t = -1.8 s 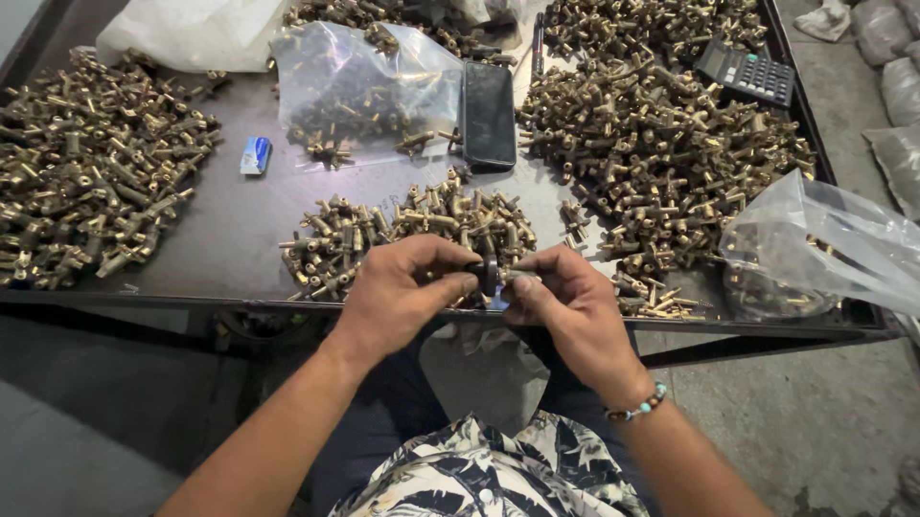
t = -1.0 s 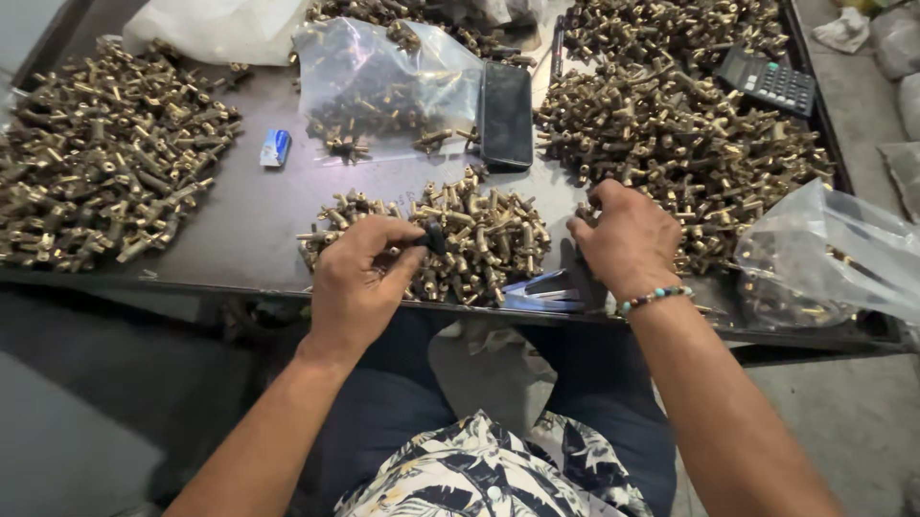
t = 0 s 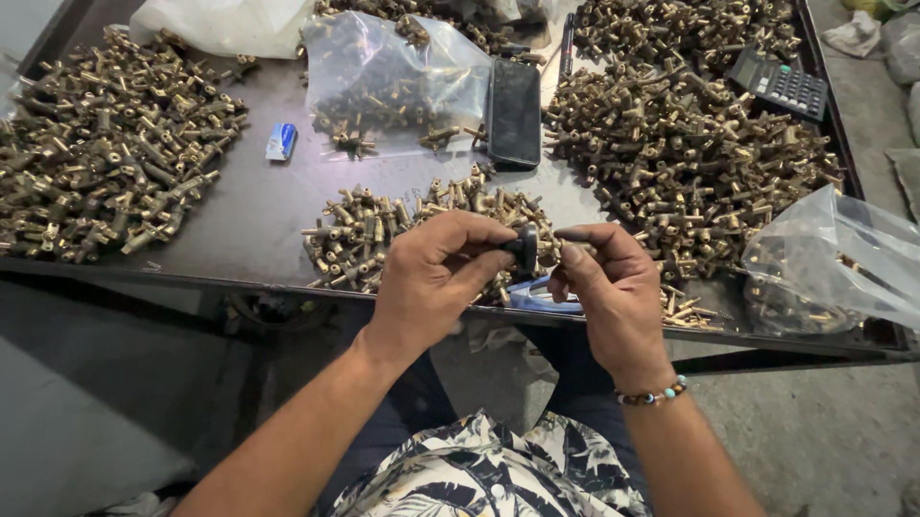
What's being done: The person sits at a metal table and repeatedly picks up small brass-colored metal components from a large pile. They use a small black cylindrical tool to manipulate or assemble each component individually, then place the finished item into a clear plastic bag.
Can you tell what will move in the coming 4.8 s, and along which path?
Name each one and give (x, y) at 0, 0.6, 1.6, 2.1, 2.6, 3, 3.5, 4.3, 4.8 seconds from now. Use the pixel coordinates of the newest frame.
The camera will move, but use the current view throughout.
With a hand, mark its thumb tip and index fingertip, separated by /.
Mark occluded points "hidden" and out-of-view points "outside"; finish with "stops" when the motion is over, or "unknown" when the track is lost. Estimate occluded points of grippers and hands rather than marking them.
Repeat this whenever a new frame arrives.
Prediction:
black cylindrical tool: (525, 248) (528, 257) (444, 217) (459, 231) (505, 237) (534, 239) (528, 256) (432, 209) (454, 233)
brass valve fitting: (555, 250) (555, 259) (512, 218) hidden hidden hidden hidden hidden hidden
brass valve fitting: hidden hidden hidden (614, 202) (587, 219) (564, 249) (551, 256) (499, 220) hidden
left hand: (506, 260)/(507, 238) (507, 269)/(509, 248) (428, 228)/(425, 212) (444, 244)/(439, 227) (488, 249)/(487, 229) (515, 250)/(517, 228) (510, 255)/(518, 242) (416, 227)/(410, 209) (438, 249)/(433, 228)
right hand: (570, 250)/(564, 242) (555, 263)/(547, 251) (524, 233)/(517, 216) (612, 214)/(626, 202) (602, 218)/(599, 207) (590, 244)/(569, 259) (562, 267)/(549, 259) (527, 222)/(518, 217) (577, 167)/(606, 163)

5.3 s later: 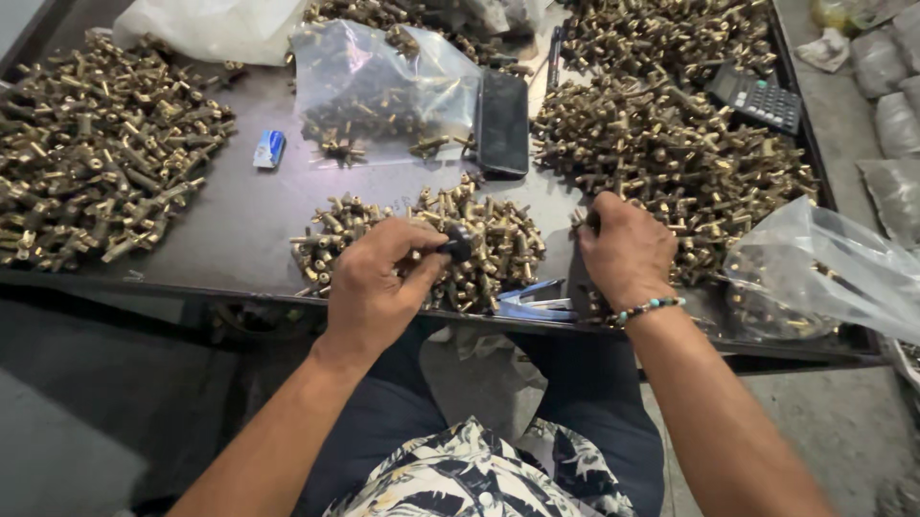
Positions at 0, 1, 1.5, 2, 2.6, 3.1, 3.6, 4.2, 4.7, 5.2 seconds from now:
black cylindrical tool: (459, 241) (522, 257) (509, 269) (477, 246) (446, 232) (478, 240) (506, 254) (525, 267) stops
brass valve fitting: (585, 220) (547, 261) (534, 273) (529, 254) hidden hidden hidden hidden hidden hidden
brass valve fitting: hidden hidden hidden hidden hidden (594, 274) (592, 303) (593, 297) (584, 285) (564, 263)
left hand: (443, 257)/(439, 238) (501, 263)/(508, 241) (493, 270)/(498, 257) (463, 258)/(464, 244) (431, 246)/(428, 227) (462, 255)/(461, 233) (487, 269)/(484, 246) (504, 283)/(509, 261) (495, 273)/(496, 254) (501, 274)/(503, 251)
right hand: (584, 225)/(602, 218) (561, 259)/(544, 262) (535, 285)/(531, 268) (546, 246)/(540, 268) (581, 275)/(594, 252) (606, 272)/(608, 259) (606, 260)/(615, 243) (584, 311)/(591, 286) (584, 297)/(598, 285) (584, 265)/(577, 257)

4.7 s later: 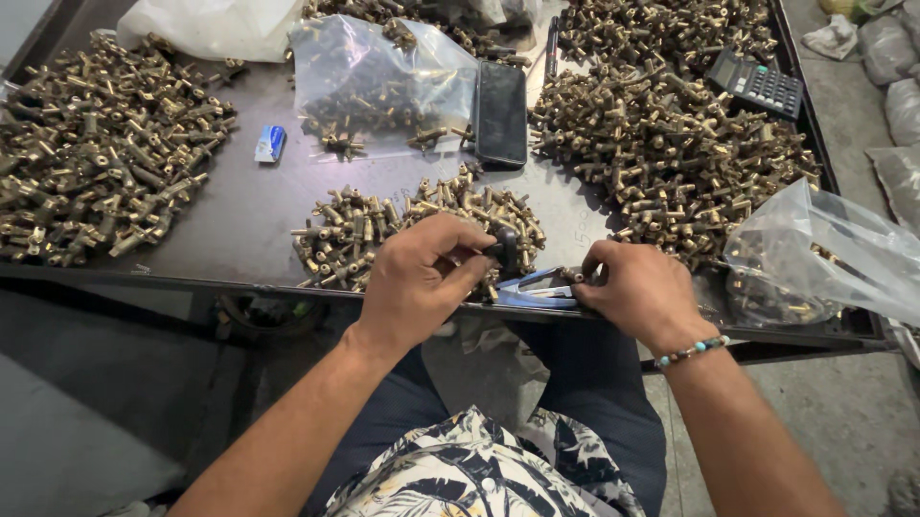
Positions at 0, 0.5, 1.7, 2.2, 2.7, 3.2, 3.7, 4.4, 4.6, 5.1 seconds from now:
black cylindrical tool: (506, 248) (512, 247) (498, 276) (397, 225) (425, 221) (421, 226) (442, 235) (506, 252) (502, 246) (490, 267)
brass valve fitting: (576, 274) (554, 250) (524, 279) hidden hidden hidden hidden hidden hidden hidden
brass valve fitting: hidden hidden hidden hidden hidden (607, 243) (589, 249) (543, 252) (535, 250) (516, 269)
left hand: (485, 261)/(486, 242) (491, 262)/(492, 238) (474, 290)/(480, 274) (386, 236)/(379, 224) (411, 235)/(407, 223) (407, 235)/(403, 225) (427, 247)/(420, 233) (485, 265)/(483, 246) (482, 257)/(483, 239) (473, 261)/(481, 252)
right hand: (577, 286)/(591, 274) (574, 252)/(567, 245) (533, 273)/(523, 278) (441, 214)/(450, 175) (663, 273)/(674, 258) (619, 261)/(627, 241) (571, 264)/(601, 238) (565, 248)/(560, 241) (554, 251)/(548, 243) (522, 284)/(528, 268)

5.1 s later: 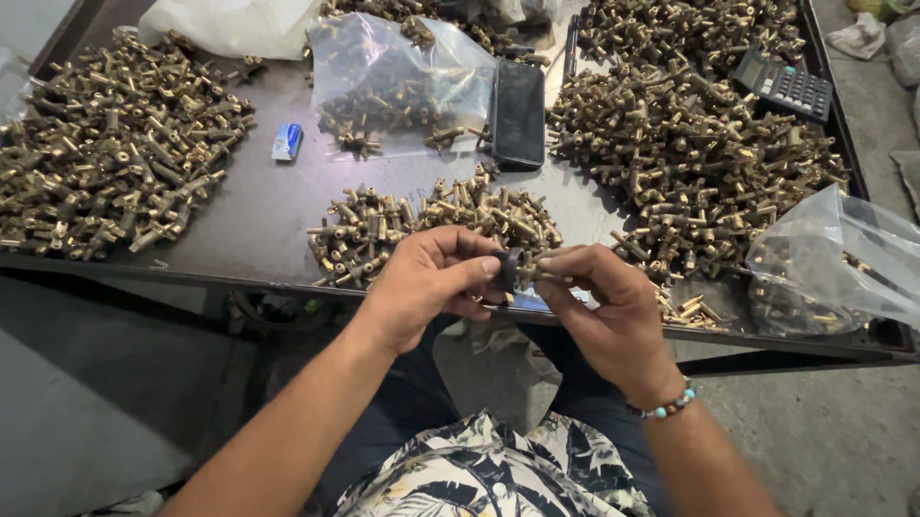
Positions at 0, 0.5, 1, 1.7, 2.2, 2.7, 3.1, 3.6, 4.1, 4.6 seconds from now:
black cylindrical tool: (509, 269) (489, 257) (448, 229) (481, 247) (492, 246) (530, 251) (539, 255) (542, 268) (524, 273) (508, 269)
brass valve fitting: hidden hidden (615, 251) (623, 249) (596, 267) (578, 251) (570, 271) (567, 270) (553, 273) (540, 270)
left hand: (493, 262)/(500, 254) (470, 270)/(470, 251) (432, 244)/(430, 227) (462, 260)/(460, 239) (472, 262)/(473, 241) (508, 265)/(508, 242) (517, 266)/(522, 246) (516, 277)/(520, 256) (502, 279)/(505, 264) (487, 282)/(491, 267)
right hand: (542, 287)/(549, 271) (545, 255)/(538, 257) (619, 218)/(623, 192) (621, 271)/(636, 249) (604, 274)/(604, 256) (595, 256)/(586, 247) (592, 256)/(574, 263) (580, 267)/(562, 263) (555, 286)/(548, 272) (567, 260)/(555, 283)

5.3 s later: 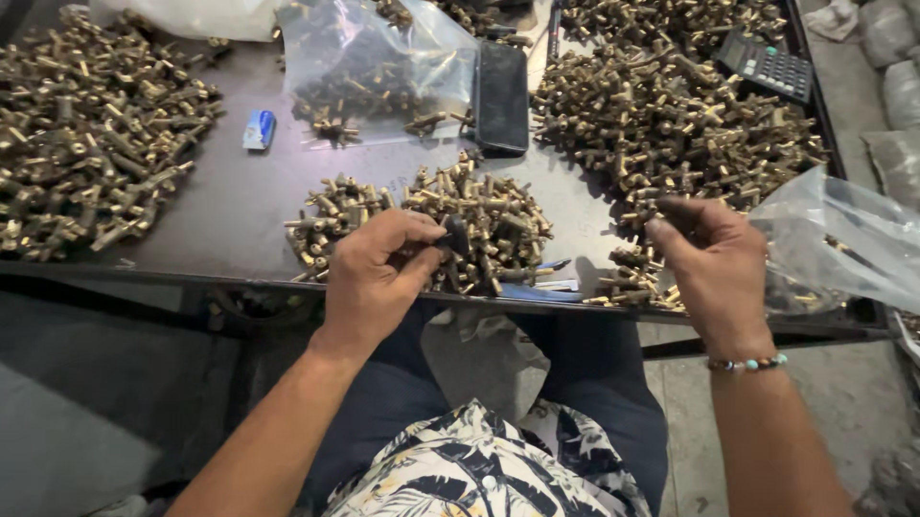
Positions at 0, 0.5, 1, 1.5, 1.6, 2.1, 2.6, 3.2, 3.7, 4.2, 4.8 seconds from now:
black cylindrical tool: (454, 234) (469, 239) (518, 260) (527, 258) (527, 259) (517, 279) (519, 278) (422, 232) (449, 233) (454, 241) (522, 239)
brass valve fitting: hidden (626, 245) (604, 246) (569, 258) (562, 262) (542, 277) (543, 281) hidden hidden hidden hidden
brass valve fitting: hidden hidden hidden hidden hidden hidden hidden hidden (613, 284) (605, 256) (577, 254)
left hand: (437, 252)/(436, 230) (453, 255)/(450, 234) (499, 276)/(498, 256) (506, 274)/(507, 254) (507, 272)/(508, 251) (498, 277)/(502, 267) (489, 294)/(499, 275) (407, 249)/(403, 228) (432, 246)/(438, 219) (438, 252)/(446, 227) (499, 253)/(504, 226)
right hand: (651, 221)/(657, 202) (621, 257)/(627, 235) (623, 241)/(628, 243) (582, 262)/(576, 247) (570, 267)/(566, 252) (551, 295)/(550, 278) (548, 276)/(537, 277) (549, 205)/(559, 161) (624, 293)/(629, 272) (611, 264)/(618, 247) (587, 261)/(571, 255)

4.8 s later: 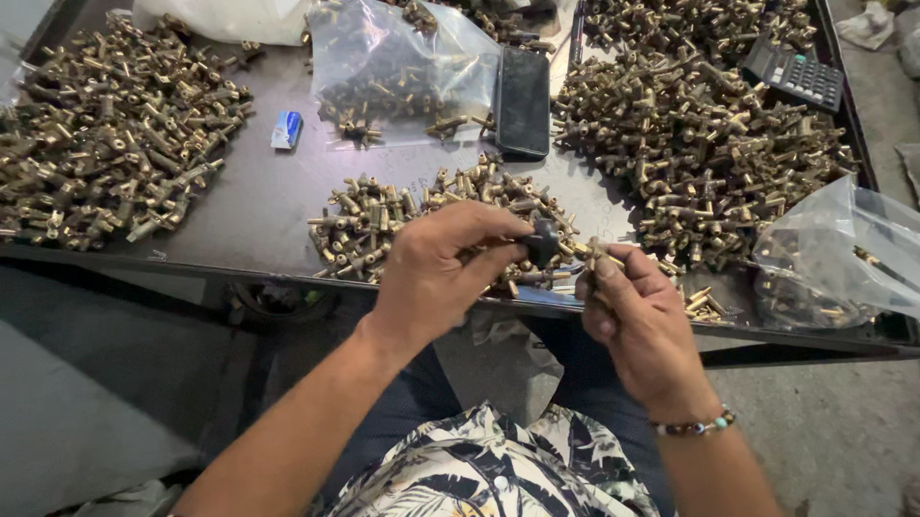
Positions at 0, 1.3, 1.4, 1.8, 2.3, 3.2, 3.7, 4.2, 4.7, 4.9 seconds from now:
black cylindrical tool: (540, 241) (548, 293) (537, 293) (439, 222) (469, 231) (569, 266) (563, 283) (549, 294) stops
brass valve fitting: (595, 258) (571, 293) (561, 294) (484, 239) hidden hidden hidden hidden hidden hidden
brass valve fitting: hidden hidden hidden (655, 296) (651, 291) (595, 272) (588, 285) (576, 294) (571, 304) (567, 303)
left hand: (518, 254)/(524, 228) (523, 305)/(531, 287) (515, 302)/(520, 285) (425, 238)/(420, 220) (456, 240)/(452, 227) (548, 277)/(551, 254) (535, 294)/(545, 272) (532, 299)/(535, 282) (528, 310)/(536, 293) (521, 307)/(526, 289)
right hand: (605, 266)/(589, 260) (578, 286)/(567, 305) (573, 287)/(559, 302) (516, 248)/(517, 199) (659, 304)/(663, 279) (618, 266)/(594, 280) (608, 280)/(589, 283) (578, 300)/(570, 289) (582, 293)/(564, 300) (582, 290)/(567, 304)

